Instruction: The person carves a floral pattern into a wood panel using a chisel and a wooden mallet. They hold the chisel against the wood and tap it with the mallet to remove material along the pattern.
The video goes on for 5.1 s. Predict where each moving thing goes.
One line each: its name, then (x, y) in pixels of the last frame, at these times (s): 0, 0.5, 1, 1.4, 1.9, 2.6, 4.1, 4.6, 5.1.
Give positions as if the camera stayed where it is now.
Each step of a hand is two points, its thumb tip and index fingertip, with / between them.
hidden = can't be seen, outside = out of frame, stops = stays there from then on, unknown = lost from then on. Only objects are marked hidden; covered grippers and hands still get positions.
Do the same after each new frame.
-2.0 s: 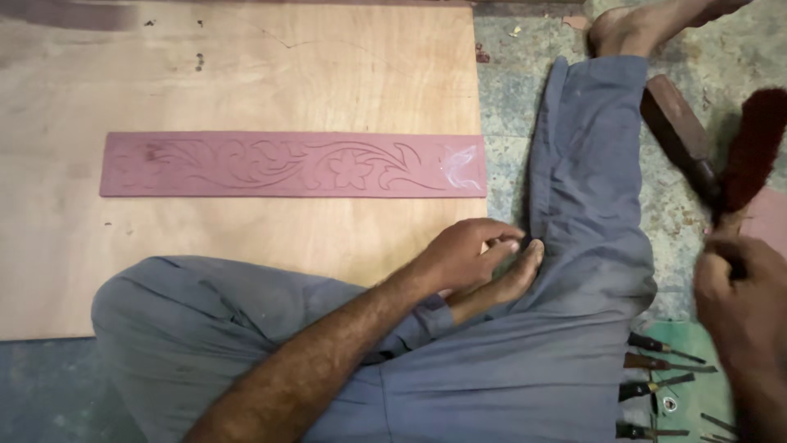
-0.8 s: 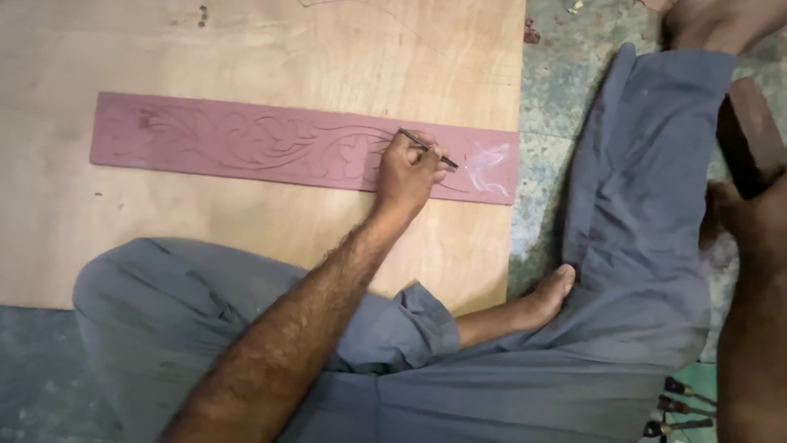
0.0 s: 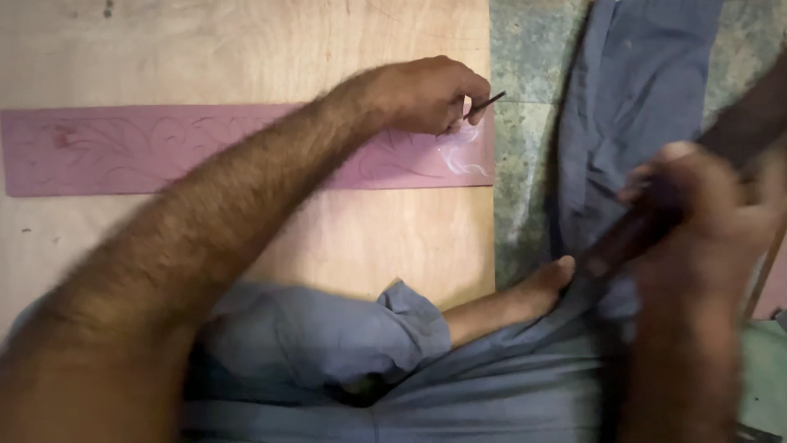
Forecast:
thin metal chisel: (482, 107) (479, 120) (483, 141) (484, 146) (482, 143) (490, 132) (477, 107) (470, 97) (464, 89)
dark wooden mallet: (695, 178) (563, 163) (563, 159) (548, 168) (538, 172) (549, 156) (563, 96) (548, 75) (541, 51)
left hand: (445, 111)/(468, 120) (453, 128)/(465, 135) (459, 136)/(476, 147) (456, 142)/(462, 152) (453, 146)/(462, 156) (452, 139)/(468, 148) (447, 128)/(458, 125) (448, 119)/(456, 115) (440, 118)/(444, 117)
right hand: (685, 164)/(695, 154) (512, 182)/(584, 154) (500, 191)/(592, 148) (499, 198)/(593, 158) (497, 202)/(577, 151) (510, 187)/(582, 130) (527, 138)/(582, 58) (518, 114)/(568, 27) (516, 93)/(560, 7)

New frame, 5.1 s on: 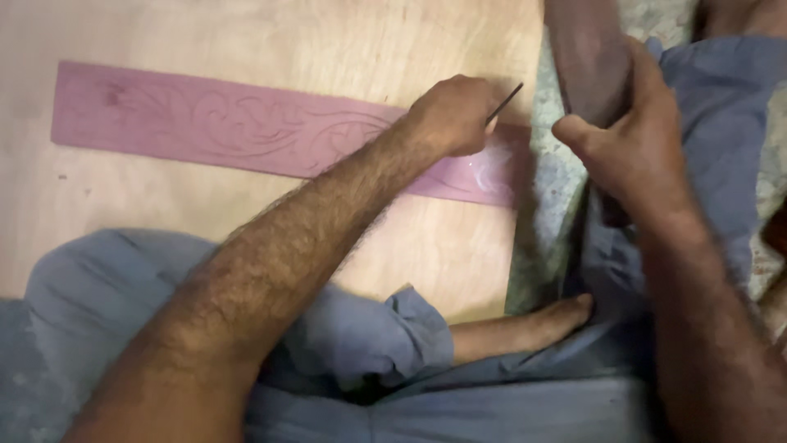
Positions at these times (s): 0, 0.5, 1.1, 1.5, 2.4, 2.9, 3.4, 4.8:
thin metal chisel: (502, 106) (495, 102) (485, 100) (475, 116) (465, 113) (457, 113) (453, 112) (451, 115)
dark wooden mallet: (596, 80) (576, 67) (543, 74) (564, 63) (573, 61) (562, 54) (547, 43) (540, 59)
left hand: (474, 131)/(478, 131) (475, 125)/(471, 126) (467, 129)/(472, 123) (473, 133)/(471, 125) (459, 133)/(461, 134) (461, 132)/(454, 126) (458, 133)/(455, 133) (454, 124)/(453, 120)
right hand: (561, 117)/(616, 38) (553, 111)/(604, 18) (544, 130)/(567, 29) (531, 104)/(587, 8) (553, 106)/(584, 10) (541, 96)/(580, 16) (538, 85)/outside (561, 111)/(566, 16)

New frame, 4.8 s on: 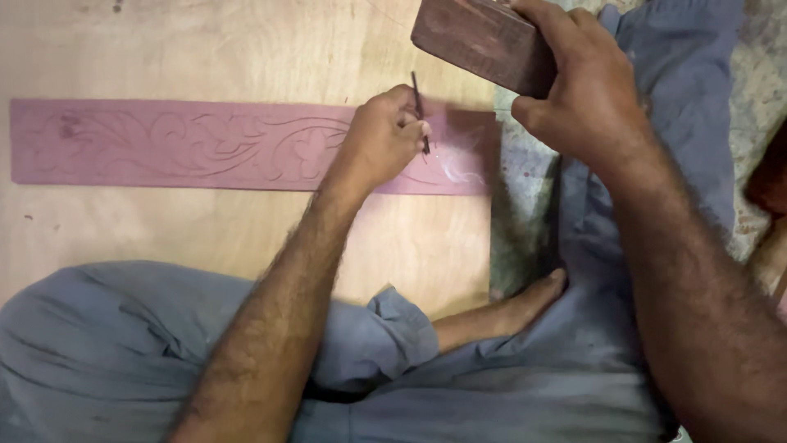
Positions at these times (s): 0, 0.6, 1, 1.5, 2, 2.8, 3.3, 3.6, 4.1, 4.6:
thin metal chisel: (419, 112) (425, 107) (422, 110) (418, 115) (413, 121) (409, 133) (404, 137) (403, 138) (405, 141) (409, 148)
dark wooden mallet: (498, 49) (496, 38) (496, 33) (490, 34) (476, 45) (490, 58) (478, 58) (473, 53) (472, 56) (456, 62)
left hand: (424, 121)/(423, 117) (424, 126)/(433, 123) (422, 130)/(425, 123) (417, 140)/(421, 130) (419, 141)/(417, 128) (418, 145)/(417, 141) (417, 146)/(415, 144) (418, 145)/(416, 141) (421, 149)/(417, 149) (423, 151)/(420, 149)
right hand: (524, 100)/(517, 4) (517, 84)/outside (502, 83)/outside (494, 82)/outside (487, 88)/outside (499, 83)/(463, 30) (484, 79)/(450, 21) (486, 70)/(440, 28) (486, 68)/(434, 27) (467, 71)/(422, 37)

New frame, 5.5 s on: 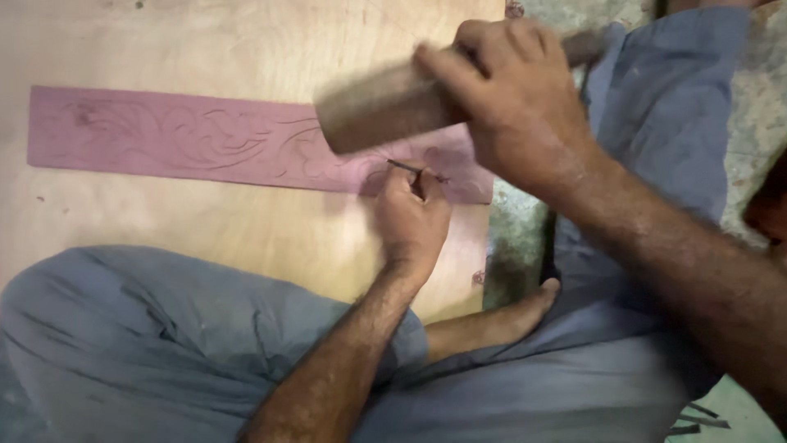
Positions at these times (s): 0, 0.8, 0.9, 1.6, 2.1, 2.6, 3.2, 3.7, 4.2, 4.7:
thin metal chisel: (418, 171) (423, 175) (419, 176) (396, 144) (378, 119) (395, 85) (404, 117) (419, 111) (437, 101) (445, 98)
dark wooden mallet: (449, 91) (462, 96) (454, 100) (603, 94) (615, 104) (591, 101) (562, 105) (558, 105) (555, 90) (567, 68)
left hand: (427, 176)/(427, 178) (430, 176)/(428, 182) (432, 177)/(430, 174) (447, 183)/(439, 184) (384, 111)/(395, 123) (408, 97)/(408, 85) (420, 115)/(410, 112) (431, 118)/(416, 91) (444, 113)/(443, 93) (448, 112)/(448, 92)
right hand: (468, 109)/(433, 45) (461, 105)/(427, 69) (459, 107)/(421, 87) (561, 135)/(605, 77) (583, 135)/(621, 98) (551, 143)/(591, 98) (535, 156)/(581, 92) (533, 157)/(579, 96) (546, 146)/(588, 72) (561, 122)/(608, 33)

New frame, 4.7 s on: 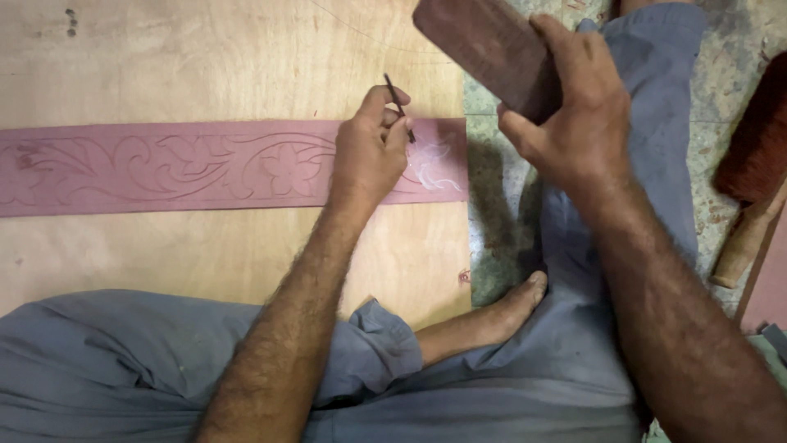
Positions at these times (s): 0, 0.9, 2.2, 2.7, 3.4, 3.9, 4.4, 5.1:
thin metal chisel: (400, 108) (417, 107) (436, 118) (448, 128) (454, 140) (441, 143) (399, 128) (400, 132)
dark wooden mallet: (507, 68) (508, 66) (524, 90) (536, 102) (530, 138) (526, 149) (506, 135) (496, 87)
left hand: (404, 121)/(402, 102) (416, 123)/(416, 119) (427, 132)/(434, 137) (436, 143)/(441, 149) (438, 158)/(438, 161) (420, 160)/(417, 161) (405, 144)/(406, 133) (401, 146)/(404, 139)
right hand: (510, 119)/(537, 32) (510, 106)/(551, 5) (523, 142)/(551, 64) (520, 156)/(562, 83) (514, 186)/(561, 120) (510, 192)/(558, 128) (502, 174)/(537, 113) (503, 119)/(507, 45)

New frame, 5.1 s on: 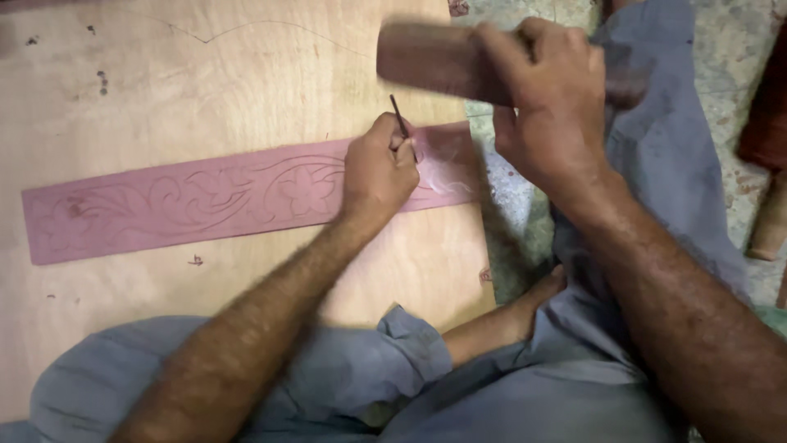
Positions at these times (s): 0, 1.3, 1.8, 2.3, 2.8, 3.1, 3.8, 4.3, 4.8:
thin metal chisel: (403, 128) (387, 155) (391, 147) (387, 149) (419, 202) (418, 217) (414, 206) (385, 152) (390, 77)
dark wooden mallet: (492, 69) (408, 91) (433, 65) (448, 83) (521, 206) (514, 260) (515, 221) (514, 185) (616, 72)
left hand: (406, 142)/(408, 134) (398, 152)/(399, 160) (400, 149)/(394, 148) (399, 149)/(396, 143) (411, 197)/(414, 191) (411, 215)/(422, 197) (414, 216)/(422, 196) (380, 147)/(387, 135) (388, 82)/(398, 64)
right hand: (504, 102)/(497, 24) (416, 98)/(371, 82) (440, 79)/(392, 54) (456, 88)/(413, 54) (543, 216)/(542, 155) (534, 269)/(494, 241) (540, 239)/(503, 192) (534, 215)/(518, 155) (551, 110)/(590, 72)

